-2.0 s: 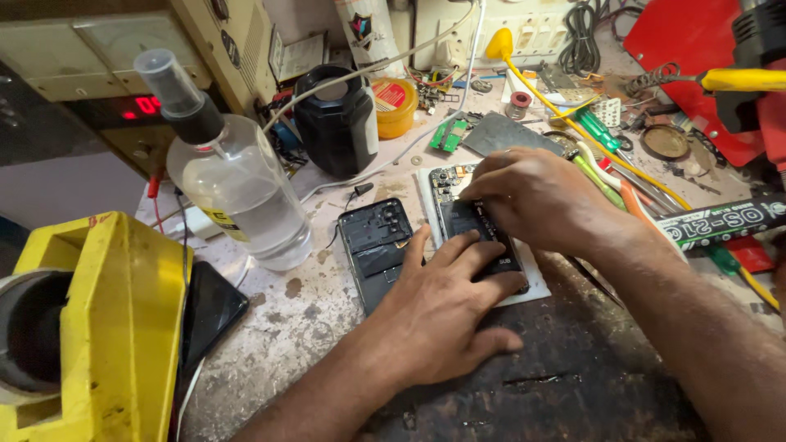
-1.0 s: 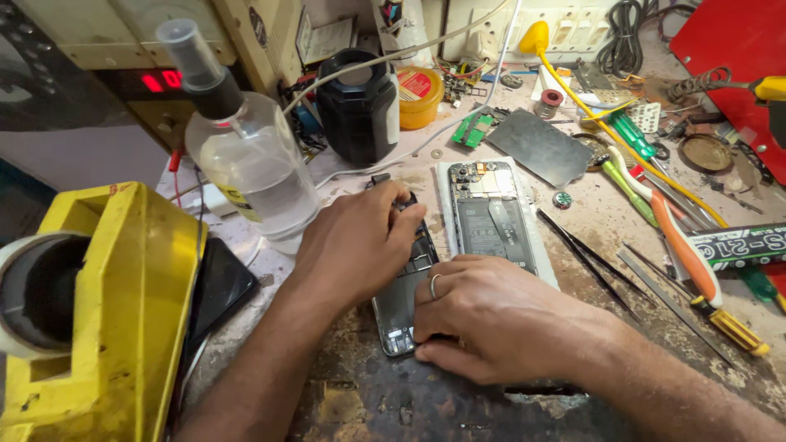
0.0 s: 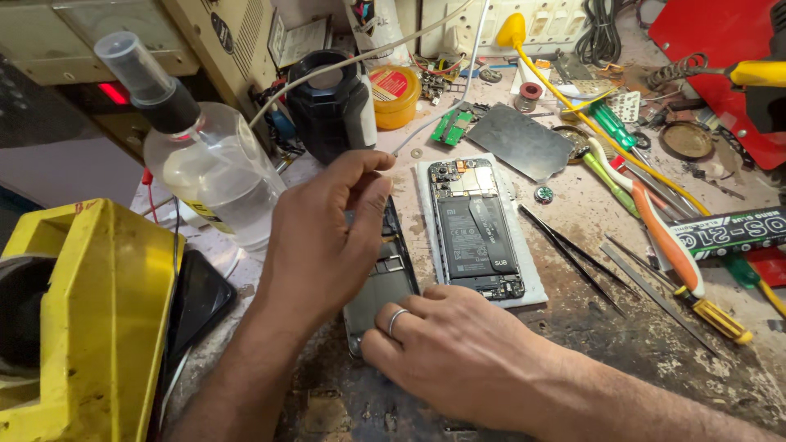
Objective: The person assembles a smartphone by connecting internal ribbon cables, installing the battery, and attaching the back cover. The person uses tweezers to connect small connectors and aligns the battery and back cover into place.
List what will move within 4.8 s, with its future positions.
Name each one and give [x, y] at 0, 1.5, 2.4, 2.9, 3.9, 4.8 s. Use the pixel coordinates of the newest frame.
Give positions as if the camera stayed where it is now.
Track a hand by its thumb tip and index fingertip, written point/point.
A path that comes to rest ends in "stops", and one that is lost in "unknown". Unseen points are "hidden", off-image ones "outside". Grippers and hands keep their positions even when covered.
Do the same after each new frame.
black phone mid-frame: [386, 265] [400, 171] [395, 183] [406, 231] [454, 271] [592, 230]
dark phone back cover: [375, 297] [385, 167] [388, 213] [396, 251] [404, 249] [377, 271]
left hand: [385, 183]/[384, 161] [410, 180]/[355, 125] [387, 191]/[353, 137] [374, 187]/[431, 166] [385, 184]/[426, 188] [370, 214]/[344, 161]
right hand: [403, 369]/[395, 349] [445, 273]/[431, 202] [481, 268]/[438, 221] [456, 215]/[451, 170] [486, 190]/[471, 172] [593, 124]/[572, 119]

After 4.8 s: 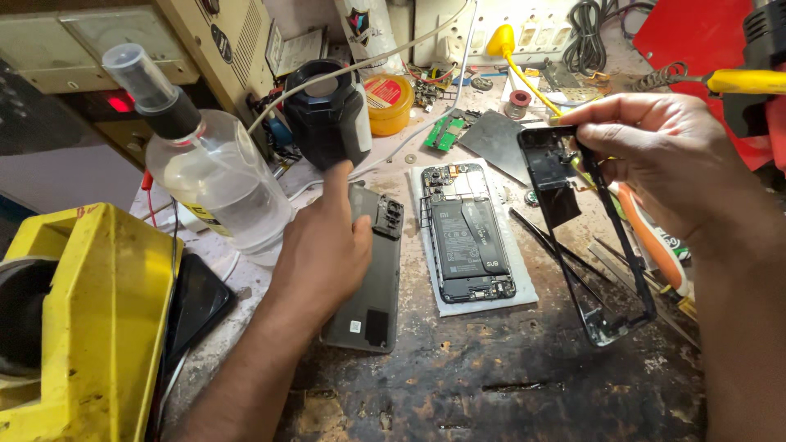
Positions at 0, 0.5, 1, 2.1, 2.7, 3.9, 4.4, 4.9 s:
black phone mid-frame: [583, 233] [570, 234] [555, 234] [511, 209] [467, 205] [470, 221] [465, 223] [466, 228]
dark phone back cover: [372, 270] [342, 261] stops
left hand: [367, 217]/[342, 167] [433, 225]/[416, 191] [435, 212]/[429, 202] [549, 262]/[488, 165] [453, 198]/[455, 157] [442, 203]/[441, 172] [435, 211]/[412, 167] [438, 214]/[424, 183]
right hand: [581, 130]/[562, 125] [578, 129]/[560, 124] [572, 136]/[555, 131] [555, 133]/[553, 119] [516, 153]/[507, 113] [492, 182]/[472, 141] [492, 174]/[490, 155] [483, 187]/[484, 167]

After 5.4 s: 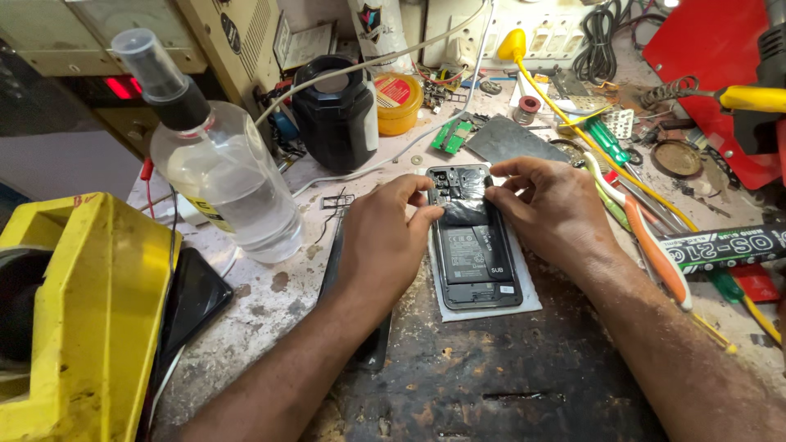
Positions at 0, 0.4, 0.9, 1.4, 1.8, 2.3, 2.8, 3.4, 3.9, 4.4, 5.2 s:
opened smartphone body with battery: [474, 243] [474, 243] [472, 239] [482, 241] [484, 225] [492, 208] [519, 197] [504, 202] [497, 174] [530, 177] [497, 183]
black phone mid-frame: [473, 230] [475, 228] [472, 230] [483, 231] [485, 215] [489, 197] [505, 187] [501, 191] [491, 164] [526, 166] [499, 175]
white pad with QR code: [527, 287] [527, 287] [527, 287] [527, 287] [527, 287] [527, 287] [527, 287] [527, 287] [527, 287] [467, 227] [496, 271]
left hand: [440, 214]/[428, 184] [450, 227]/[430, 179] [457, 241]/[421, 161] [460, 244]/[422, 173] [447, 176]/[459, 170] [453, 153]/[464, 154] [459, 134]/[482, 132] [466, 164]/[492, 177] [455, 150]/[482, 135] [482, 242]/[485, 220] [466, 140]/[474, 112]
right hand: [489, 195]/[495, 170] [489, 184]/[488, 161] [479, 175]/[470, 150] [500, 159]/[495, 149] [529, 135]/[523, 109] [542, 118]/[524, 107] [562, 106]/[547, 91] [559, 107]/[539, 94] [539, 146]/[516, 131] [583, 129]/[552, 120] [541, 165]/[523, 145]

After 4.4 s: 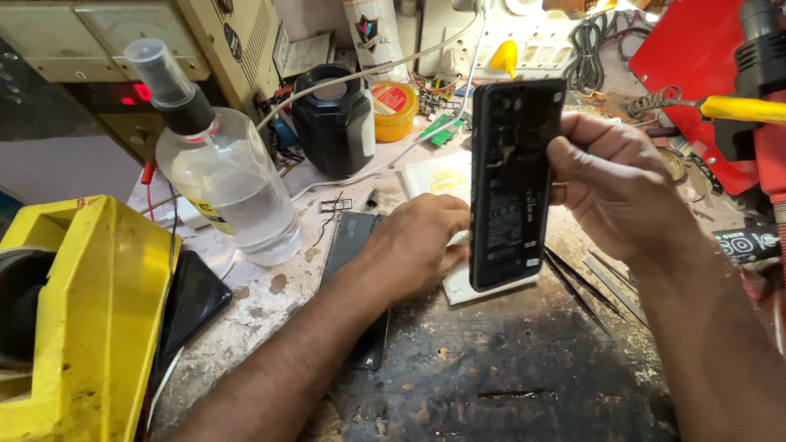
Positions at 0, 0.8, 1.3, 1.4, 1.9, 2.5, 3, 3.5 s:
opened smartphone body with battery: [512, 185] [485, 192] [495, 197] [498, 197] [492, 199] [495, 203] [492, 203] [491, 197]
black phone mid-frame: [513, 176] [488, 184] [498, 188] [501, 188] [495, 191] [498, 194] [495, 195] [494, 187]
white pad with QR code: [457, 233] [484, 275] stops
left hand: [473, 248]/[476, 227] [455, 150]/[463, 124] [467, 161]/[472, 138] [469, 164]/[474, 139] [464, 156]/[480, 130] [476, 173]/[486, 130] [469, 165]/[482, 128] [457, 149]/[479, 120]
right hand: [565, 141]/[537, 132] [528, 174]/[511, 155] [552, 157]/[550, 125] [553, 157]/[551, 125] [548, 167]/[545, 130] [554, 166]/[550, 138] [563, 147]/[543, 134] [558, 135]/[536, 122]

